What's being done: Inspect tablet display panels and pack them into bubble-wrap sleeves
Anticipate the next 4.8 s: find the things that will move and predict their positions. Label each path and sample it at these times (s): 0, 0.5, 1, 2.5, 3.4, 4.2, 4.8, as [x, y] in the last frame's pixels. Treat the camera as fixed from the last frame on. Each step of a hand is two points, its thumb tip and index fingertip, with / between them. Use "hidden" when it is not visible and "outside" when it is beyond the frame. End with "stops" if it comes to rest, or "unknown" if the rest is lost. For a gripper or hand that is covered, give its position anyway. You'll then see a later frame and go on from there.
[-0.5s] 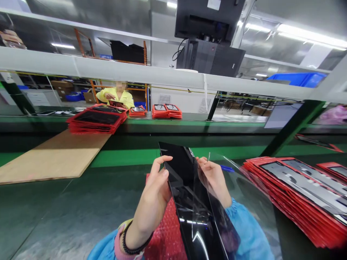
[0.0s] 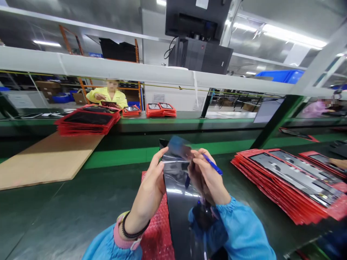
blue pen: [211, 163] [205, 177] [206, 182] [201, 221] [198, 209] [225, 185] [231, 166]
tablet display panel: [187, 206] [170, 215] [169, 199] [111, 202] stops
tablet display panel: hidden hidden hidden [165, 217] [165, 217] [169, 181] [177, 164]
left hand: [165, 160]/[167, 149] [151, 188]/[151, 184] [150, 196]/[142, 185] unknown
right hand: [195, 157]/[200, 151] [199, 166]/[199, 162] [197, 173]/[195, 171] [178, 221]/[188, 227] [179, 208]/[188, 219] [203, 164]/[193, 164] [201, 151]/[199, 154]

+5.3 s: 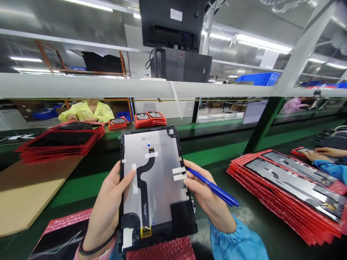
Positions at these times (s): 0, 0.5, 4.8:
blue pen: [211, 186] [209, 198] outside
tablet display panel: [155, 188] [151, 189] [117, 221]
left hand: [138, 167]/[135, 156] [131, 171]/[130, 158] [56, 210]/[56, 218]
right hand: [183, 178]/[179, 161] [177, 196]/[177, 162] [169, 246]/[165, 244]

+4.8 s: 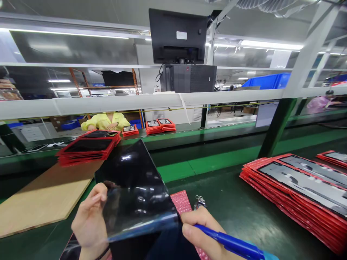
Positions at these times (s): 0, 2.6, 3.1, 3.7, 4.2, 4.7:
blue pen: [228, 242] [228, 197] [224, 192] [218, 189] [222, 183] [230, 186]
tablet display panel: [142, 206] [180, 210] [185, 209] [176, 215] [173, 221] [178, 227]
right hand: [183, 227]/[180, 227] [206, 185]/[211, 185] [204, 179]/[208, 176] [194, 177]/[200, 175] [201, 173]/[208, 169] [200, 173]/[206, 167]

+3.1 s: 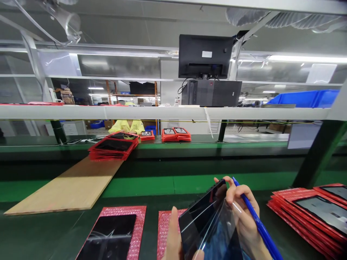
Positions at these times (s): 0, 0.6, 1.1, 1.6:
blue pen: [256, 219] [249, 213] [251, 208] [261, 213]
tablet display panel: [209, 227] [203, 230] [196, 237] [201, 245]
right hand: [231, 199]/[235, 197] [219, 194]/[226, 194] [227, 192]/[234, 189] [223, 191]/[230, 186]

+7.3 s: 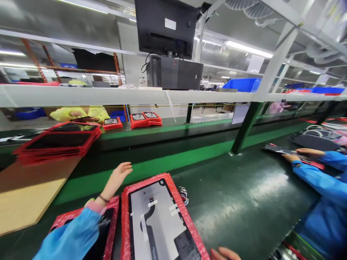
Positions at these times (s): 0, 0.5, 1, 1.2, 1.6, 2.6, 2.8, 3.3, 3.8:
blue pen: hidden hidden [186, 223] [199, 219] [194, 224] [195, 199] [201, 198] [206, 202] [208, 192]
tablet display panel: [100, 233] [76, 241] [35, 254] [49, 236] stops
tablet display panel: [160, 224] [156, 223] [153, 221] [152, 223] [152, 223] [147, 187] [145, 187] [145, 186] hidden
red bubble-wrap sleeve: [108, 227] [87, 232] [52, 239] [62, 226] stops
stack of red sleeves with panels: [163, 227] [158, 225] [153, 223] [152, 226] stops

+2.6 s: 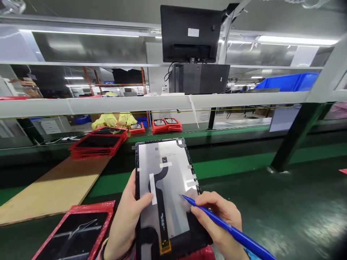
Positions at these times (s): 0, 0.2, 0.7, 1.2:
blue pen: [228, 228] [235, 228] [244, 236] [247, 223]
left hand: [156, 187]/[146, 164] [151, 184]/[140, 167] [150, 184]/[137, 168] unknown
right hand: [193, 206]/[196, 212] [193, 203]/[207, 225] [199, 204]/[218, 229] [212, 185]/[200, 187]

